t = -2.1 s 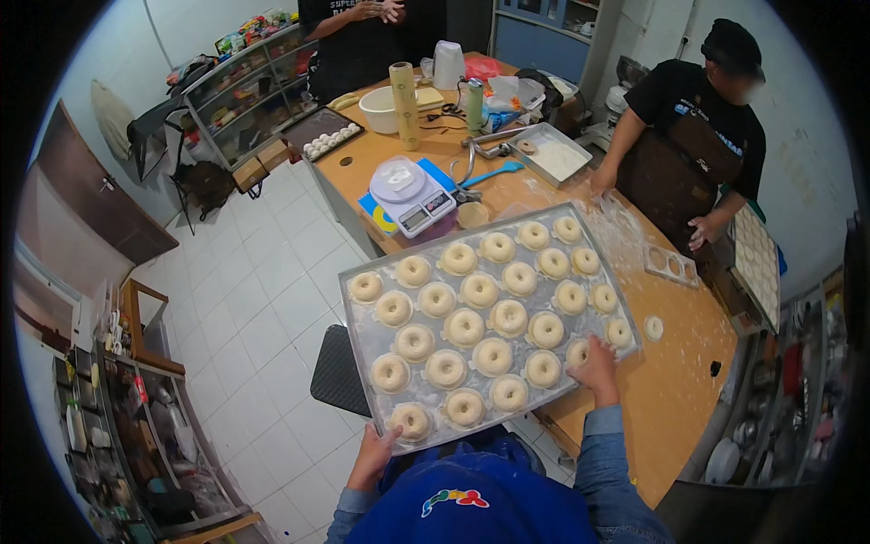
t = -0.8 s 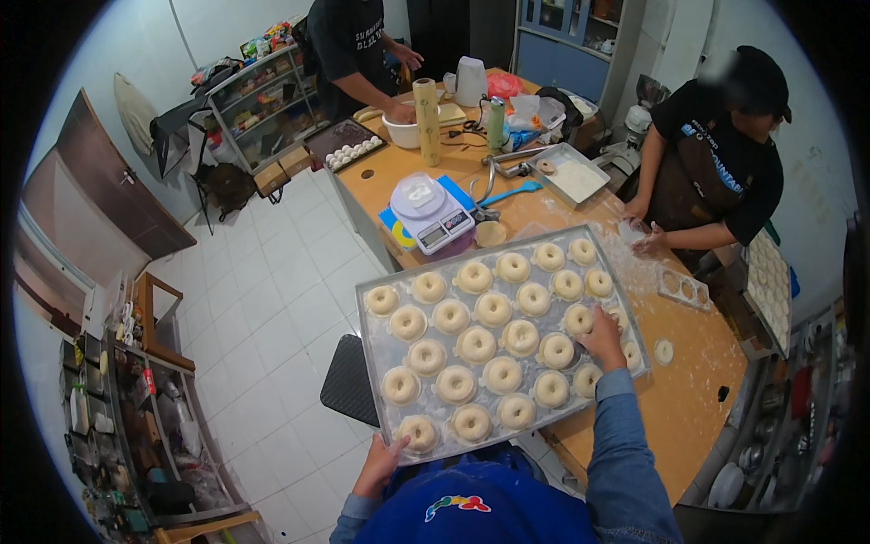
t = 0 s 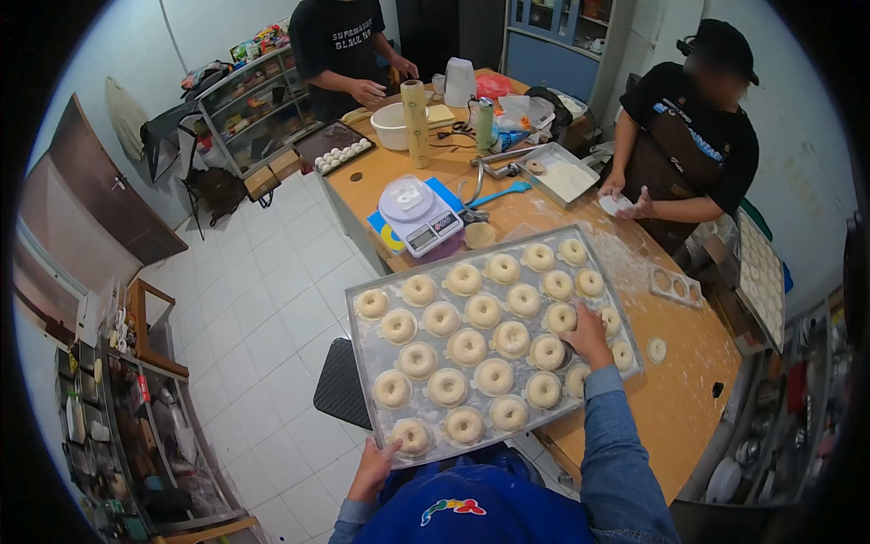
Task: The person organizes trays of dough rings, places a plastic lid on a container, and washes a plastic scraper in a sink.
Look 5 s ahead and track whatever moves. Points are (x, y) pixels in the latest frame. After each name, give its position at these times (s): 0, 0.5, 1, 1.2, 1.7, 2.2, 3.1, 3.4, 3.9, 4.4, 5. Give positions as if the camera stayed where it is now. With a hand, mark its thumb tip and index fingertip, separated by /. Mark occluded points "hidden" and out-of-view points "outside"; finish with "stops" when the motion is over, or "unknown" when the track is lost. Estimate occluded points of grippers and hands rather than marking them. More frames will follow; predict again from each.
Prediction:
large metal tray of dough rings: (491, 343) (501, 337) (507, 336) (512, 334) (520, 332) (521, 335) (518, 339) (516, 339) (505, 345) stops
floury dough ring on a plastic liner: (657, 350) (657, 350) (657, 350) (662, 344) (666, 340) (660, 353) (628, 387) (607, 416) hidden hidden (591, 432)
left hand: (402, 440)/(392, 433) (407, 438)/(397, 434) (399, 432)/(400, 433) (400, 428)/(402, 429) (414, 426)/(411, 429) (413, 431)/(409, 433) (417, 431)/(410, 432) (415, 432)/(408, 433) (408, 434)/(400, 432) stops
right hand: (564, 335)/(578, 303) (576, 345)/(592, 308) (660, 347)/(678, 346) (655, 346)/(679, 347) (661, 338)/(679, 339) (656, 356)/(678, 352) (627, 396)/(645, 373) (608, 419)/(619, 395) (584, 427)/(594, 413) (582, 426)/(590, 414) (588, 443)/(602, 427)

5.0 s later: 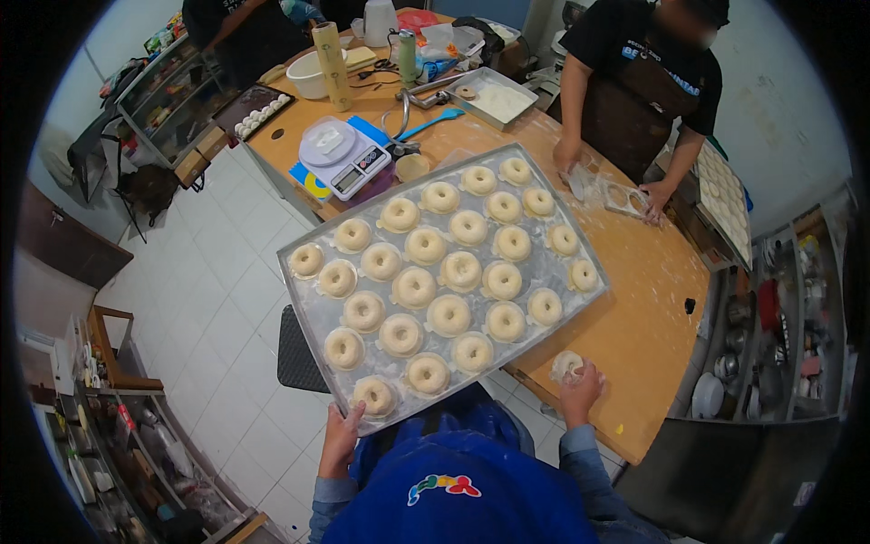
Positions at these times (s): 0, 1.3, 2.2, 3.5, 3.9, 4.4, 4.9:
right hand: (566, 379)/(579, 360) (552, 375)/(591, 347) (571, 368)/(572, 365) (568, 370)/(575, 365) (584, 369)/(585, 365) (571, 370)/(580, 359) (550, 383)/(571, 351)

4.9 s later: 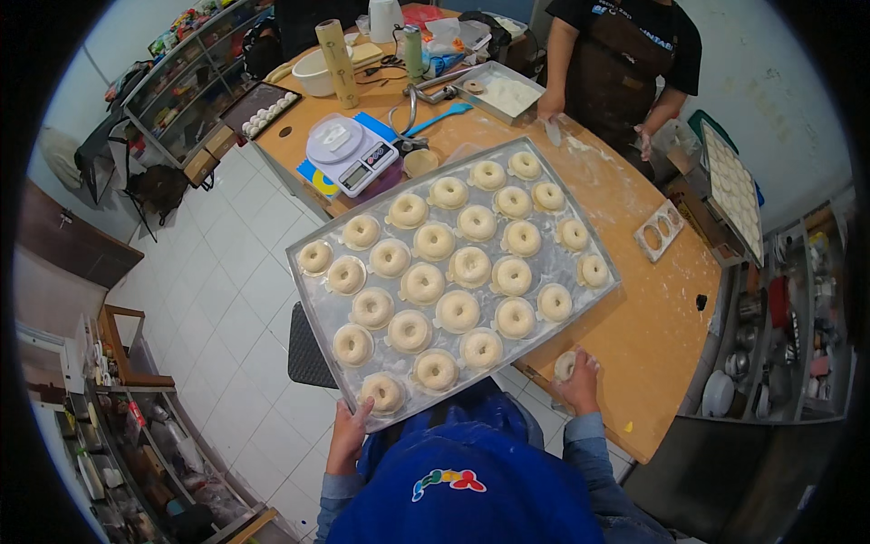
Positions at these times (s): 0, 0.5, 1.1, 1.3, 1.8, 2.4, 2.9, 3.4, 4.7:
floury dough ring on a plastic liner: (567, 366) (562, 368) (555, 372) (558, 372) (558, 370) (560, 371) (566, 368) (587, 311) (556, 264)
right hand: (558, 380)/(578, 349) (557, 381)/(574, 340) (551, 390)/(566, 347) (551, 391)/(569, 350) (553, 387)/(574, 345) (554, 386)/(575, 350) (557, 386)/(576, 353) (576, 333)/(595, 291) (560, 275)/(587, 240)

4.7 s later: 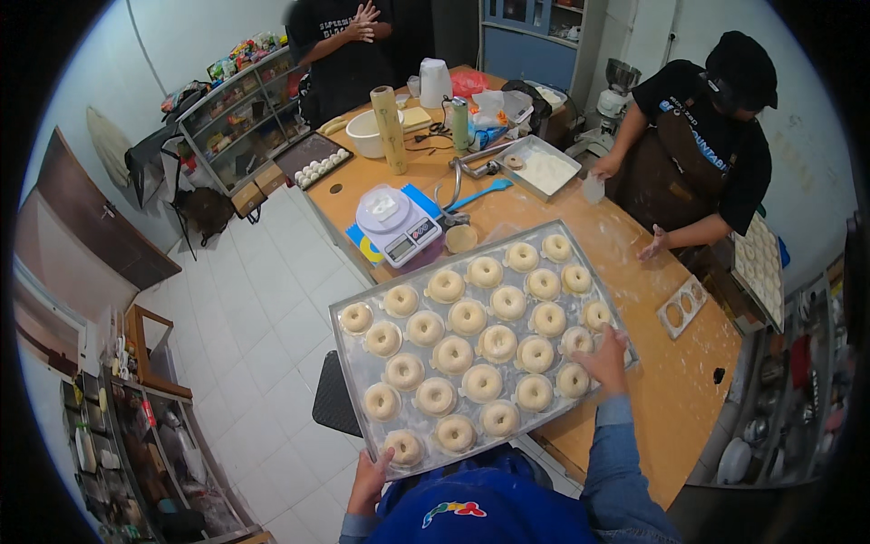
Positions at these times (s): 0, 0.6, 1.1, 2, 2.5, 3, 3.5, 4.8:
large metal tray of dough rings: (481, 350) (485, 346) (488, 344) (493, 345) (494, 344) (497, 338) (497, 330) (497, 342)
right hand: (575, 358)/(602, 327) (615, 368)/(618, 358) (629, 366)/(638, 348) (596, 364)/(596, 363) (612, 358)/(619, 349) (627, 325)/(624, 312) (620, 311)/(621, 296) (604, 325)/(611, 290)

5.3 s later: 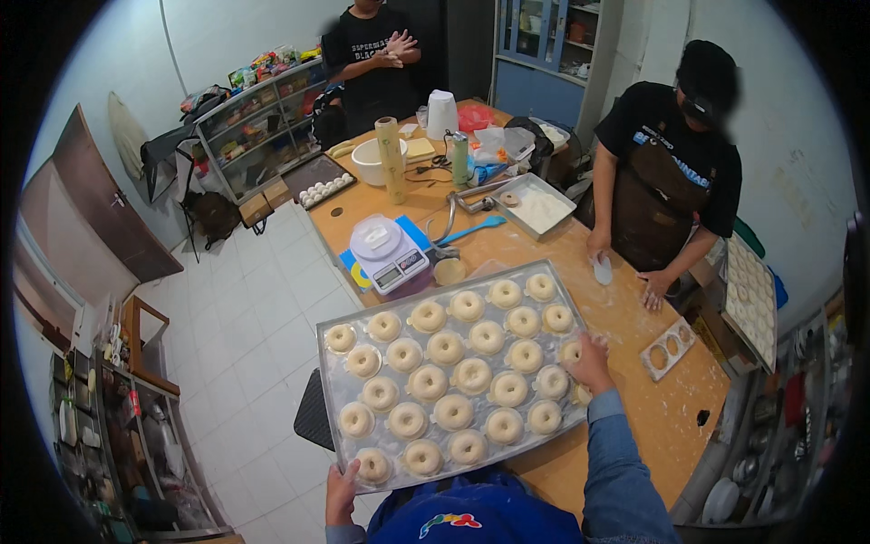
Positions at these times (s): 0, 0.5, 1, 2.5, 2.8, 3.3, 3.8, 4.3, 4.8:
right hand: (566, 365)/(578, 333) (540, 359)/(547, 345) (567, 385)/(577, 376) (546, 322)/(548, 309) (531, 312)/(527, 308) (544, 322)/(542, 317) (557, 374)/(559, 365) (570, 404)/(576, 395) (544, 363)/(546, 352)

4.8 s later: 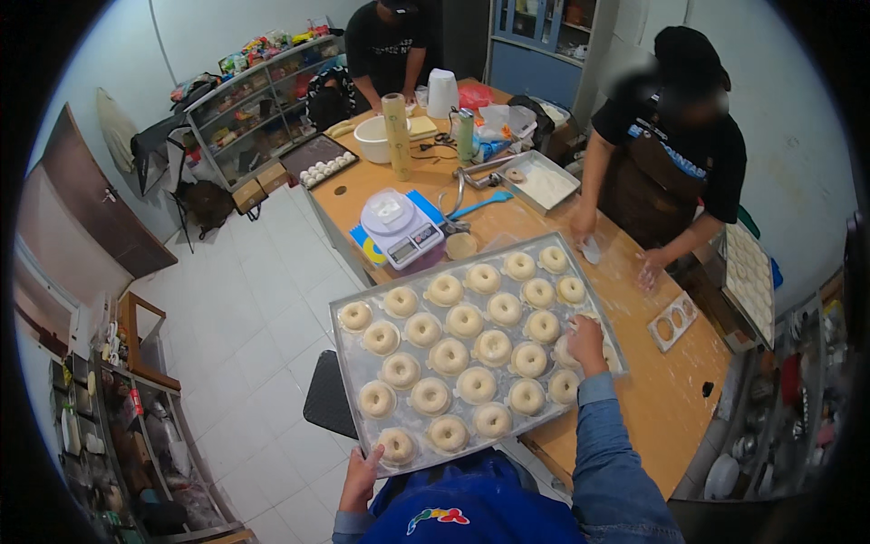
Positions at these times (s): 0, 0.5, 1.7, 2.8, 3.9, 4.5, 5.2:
left hand: (381, 446)/(375, 445) (382, 445)/(376, 445) (382, 444)/(373, 443) (384, 444)/(381, 443) (378, 450)/(376, 449) (357, 440)/(374, 439) (355, 432)/(377, 433)
right hand: (571, 328)/(571, 317) (559, 314)/(554, 310) (572, 312)/(570, 306) (567, 368)/(565, 364) (586, 364)/(586, 362) (630, 341)/(628, 352) (623, 339)/(614, 346)

